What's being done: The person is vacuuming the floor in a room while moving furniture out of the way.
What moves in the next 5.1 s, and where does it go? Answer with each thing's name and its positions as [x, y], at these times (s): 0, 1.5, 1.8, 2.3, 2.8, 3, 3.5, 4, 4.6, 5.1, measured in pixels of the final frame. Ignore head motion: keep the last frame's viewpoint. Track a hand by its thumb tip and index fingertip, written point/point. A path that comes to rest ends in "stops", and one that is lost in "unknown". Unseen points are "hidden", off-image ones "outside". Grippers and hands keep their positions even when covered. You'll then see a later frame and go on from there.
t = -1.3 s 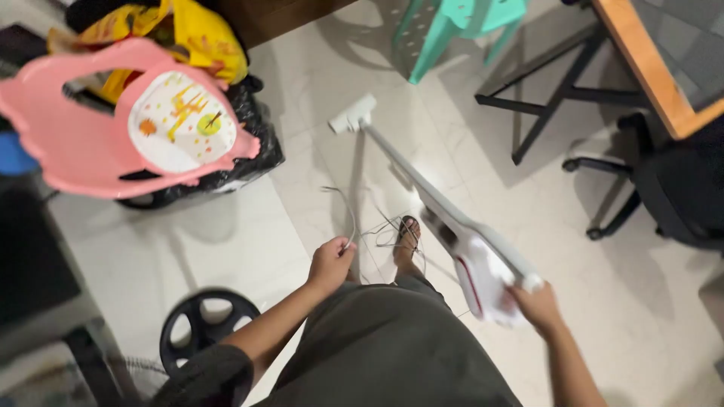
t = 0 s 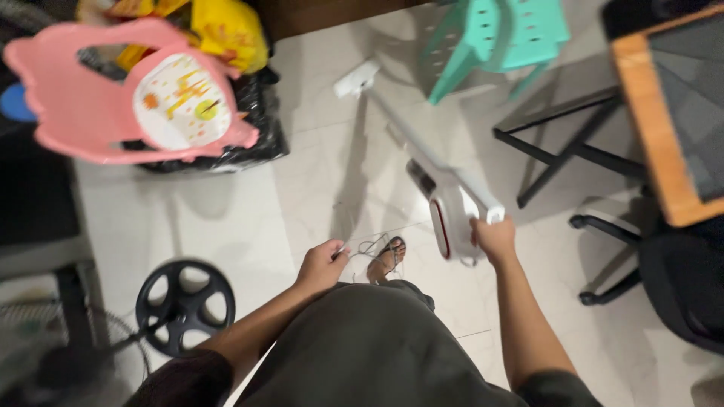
white stick vacuum cleaner: [439, 190] [564, 128] [573, 120] [576, 144] [580, 211] [580, 247] [522, 291] [518, 308] [524, 112] [511, 98]
mint green plastic chair: [500, 36] outside [469, 3] [357, 32] [336, 41] stops
grey vacuum power cord: [353, 251] [540, 125] [540, 125] [540, 125] [579, 231] [556, 242] [496, 144] [394, 186] [431, 121] [445, 20]
left hand: [347, 251]/[344, 251] outside outside [303, 41]/[305, 39] [562, 252]/[543, 243] [590, 249]/[598, 216] [489, 141]/[482, 133] [376, 159]/[366, 157] [419, 134]/[408, 137] [435, 41]/[421, 48]
right hand: [473, 220]/[475, 229] [570, 173]/[583, 181] [579, 156]/[593, 168] [596, 174]/[613, 187] [579, 235]/[605, 252] [560, 272]/[583, 287] [554, 369]/[546, 376] outside [520, 154]/[521, 153] [505, 150]/[506, 157]

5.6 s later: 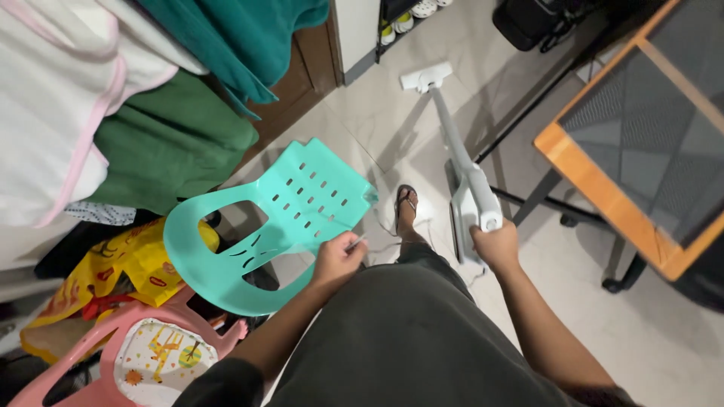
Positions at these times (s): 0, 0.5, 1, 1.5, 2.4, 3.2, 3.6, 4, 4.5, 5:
white stick vacuum cleaner: [467, 181] [475, 74] [477, 219] [495, 140] [516, 117] [477, 284] [480, 245] [458, 168] [472, 312] [451, 284]
grey vacuum power cord: [358, 240] [350, 169] [378, 187] [362, 181] [344, 181] [410, 213] [405, 216] [375, 212] [398, 262] [399, 320]
left hand: [366, 243]/[360, 249] [359, 204]/[357, 204] [371, 203]/[366, 210] [350, 198]/[348, 203] [337, 206]/[338, 212] [396, 228]/[388, 233] [388, 228]/[384, 234] [370, 226]/[367, 230] [395, 268]/[390, 270] [385, 323]/[379, 323]
right hand: [475, 228]/[478, 228] [478, 109]/[481, 110] [480, 289]/[487, 294] [485, 180]/[486, 184] [484, 152]/[495, 148] [501, 368]/[501, 372] [513, 309]/[514, 313] [476, 208]/[477, 210] outside [448, 345]/[449, 345]

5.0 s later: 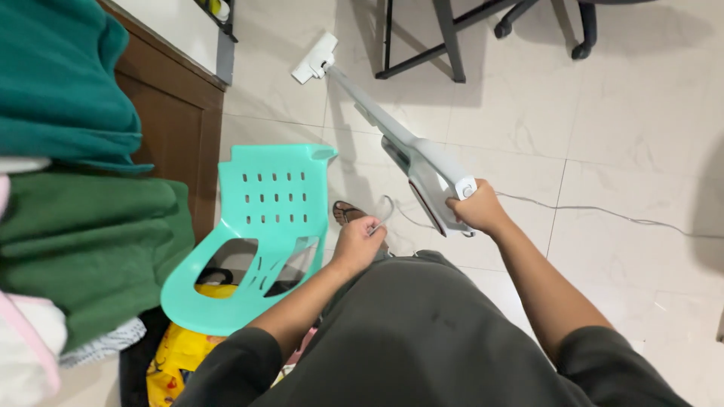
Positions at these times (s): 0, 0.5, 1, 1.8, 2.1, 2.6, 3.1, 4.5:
white stick vacuum cleaner: [414, 154] [555, 289] [540, 263] [505, 342] [520, 349] [639, 209] [697, 97] [677, 335]
grey vacuum power cord: [386, 215] [468, 270] [468, 279] [475, 243] [493, 247] [512, 189] [549, 187] [539, 299]
left hand: [384, 228]/[382, 233] [457, 293]/[444, 299] [449, 295]/[438, 301] [459, 252]/[443, 251] [470, 247]/[455, 247] [465, 204]/[451, 207] [528, 264]/[517, 276] [535, 327]/[521, 331]
right hand: [450, 202]/[452, 202] [616, 358]/[617, 364] [575, 326]/[575, 330] outside outside [660, 270]/[656, 271] [708, 135]/[707, 135] outside

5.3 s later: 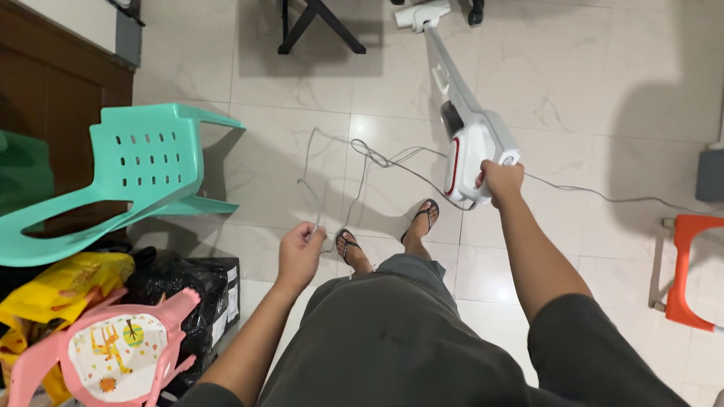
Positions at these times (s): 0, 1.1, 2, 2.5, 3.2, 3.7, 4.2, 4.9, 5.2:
white stick vacuum cleaner: [468, 122] [549, 154] [666, 225] [682, 91] [722, 175] outside outside outside outside
grey vacuum power cord: [328, 187] [475, 215] [601, 193] [543, 130] [620, 68] [707, 1] [723, 47] outside outside
left hand: [322, 228]/[323, 238] [469, 226]/[461, 234] [594, 198]/[574, 199] [534, 158]/[517, 165] [597, 77]/[587, 84] [694, 20]/[686, 30] [718, 66]/[708, 78] outside outside
right hand: [484, 165]/[487, 170] [569, 210]/[569, 216] [658, 274]/[656, 279] [671, 134]/[671, 135] outside outside outside outside outside

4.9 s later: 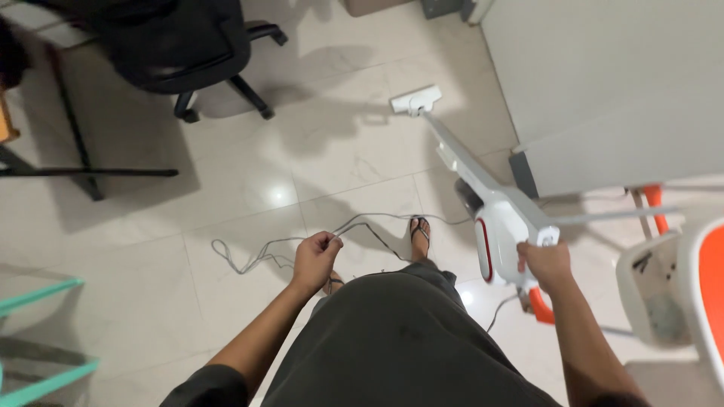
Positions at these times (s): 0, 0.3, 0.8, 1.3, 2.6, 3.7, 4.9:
white stick vacuum cleaner: [489, 201] [496, 107] [586, 197] [585, 153] [503, 225] [480, 213] [388, 89]
grey vacuum power cord: [351, 223] [397, 211] [452, 161] [460, 171] [351, 236] [356, 204] [336, 181]
left hand: [338, 240]/[339, 247] [396, 220]/[394, 230] [457, 176]/[448, 184] [454, 186]/[451, 195] [347, 258]/[348, 264] [354, 217]/[350, 226] [351, 191]/[355, 195]
right hand: [520, 248]/[521, 250] [521, 138]/[530, 143] [649, 257]/[657, 259] [620, 197]/[623, 204] [562, 277]/[565, 273] [553, 256]/[557, 259] [434, 100]/[436, 100]

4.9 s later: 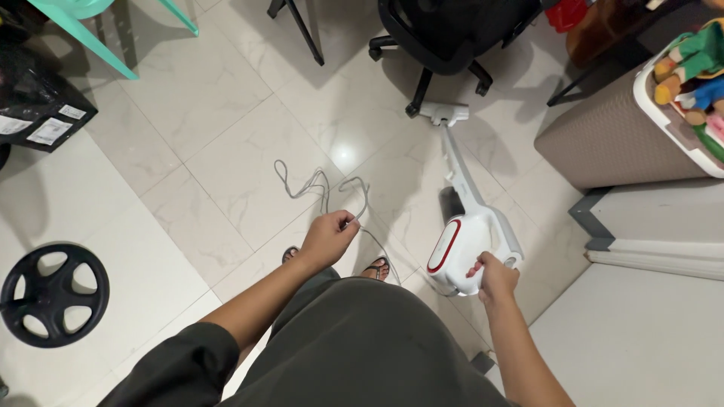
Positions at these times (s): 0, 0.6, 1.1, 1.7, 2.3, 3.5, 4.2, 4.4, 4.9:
white stick vacuum cleaner: [468, 210] [463, 163] [463, 248] [524, 180] [593, 247] [606, 255] [609, 124] [625, 104] [701, 221]
black mesh office chair: [452, 28] [452, 28] [452, 28] [452, 28] outside [395, 19] [349, 69] stops
grey vacuum power cord: [360, 206] [358, 202] [403, 142] [460, 118] outside [396, 63] [384, 141] [430, 157] [476, 135]
left hand: [357, 224]/[356, 228] [352, 214]/[351, 219] [387, 148]/[383, 155] [439, 114]/[431, 121] outside outside [345, 135]/[327, 142] [431, 187]/[418, 200] [527, 172]/[509, 179]
right hand: [480, 256]/[481, 258] [474, 199]/[478, 200] [468, 317]/[474, 327] [529, 233]/[526, 237] [631, 316]/[640, 330] [650, 321]/[655, 337] [634, 161]/[639, 168] [640, 142]/[646, 149] outside

